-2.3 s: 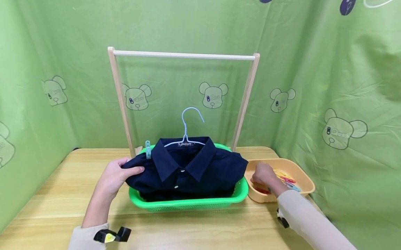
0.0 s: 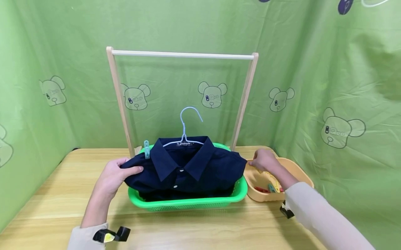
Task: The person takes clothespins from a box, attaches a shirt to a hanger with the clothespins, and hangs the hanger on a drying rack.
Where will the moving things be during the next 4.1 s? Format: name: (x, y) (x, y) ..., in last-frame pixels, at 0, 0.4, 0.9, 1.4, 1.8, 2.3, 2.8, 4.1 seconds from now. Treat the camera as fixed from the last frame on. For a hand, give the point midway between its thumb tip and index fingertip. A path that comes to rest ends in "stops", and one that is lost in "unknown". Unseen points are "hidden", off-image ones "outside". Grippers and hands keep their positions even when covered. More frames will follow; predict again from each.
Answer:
yellow clothespin: hidden (252, 152) (249, 145) (243, 144) (238, 141) (231, 138) (228, 137) (221, 144)
right hand: (261, 164) (259, 154) (255, 145) (251, 140) (245, 134) (240, 131) (238, 131) (231, 136)

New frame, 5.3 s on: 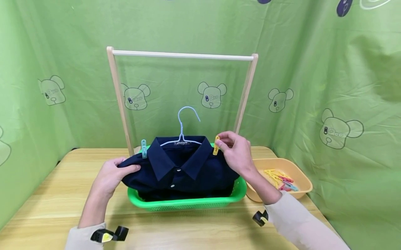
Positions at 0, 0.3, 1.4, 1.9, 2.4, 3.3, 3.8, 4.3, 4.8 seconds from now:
right hand: (226, 139) (225, 139) (237, 123) (246, 108) (256, 100) (251, 101) stops

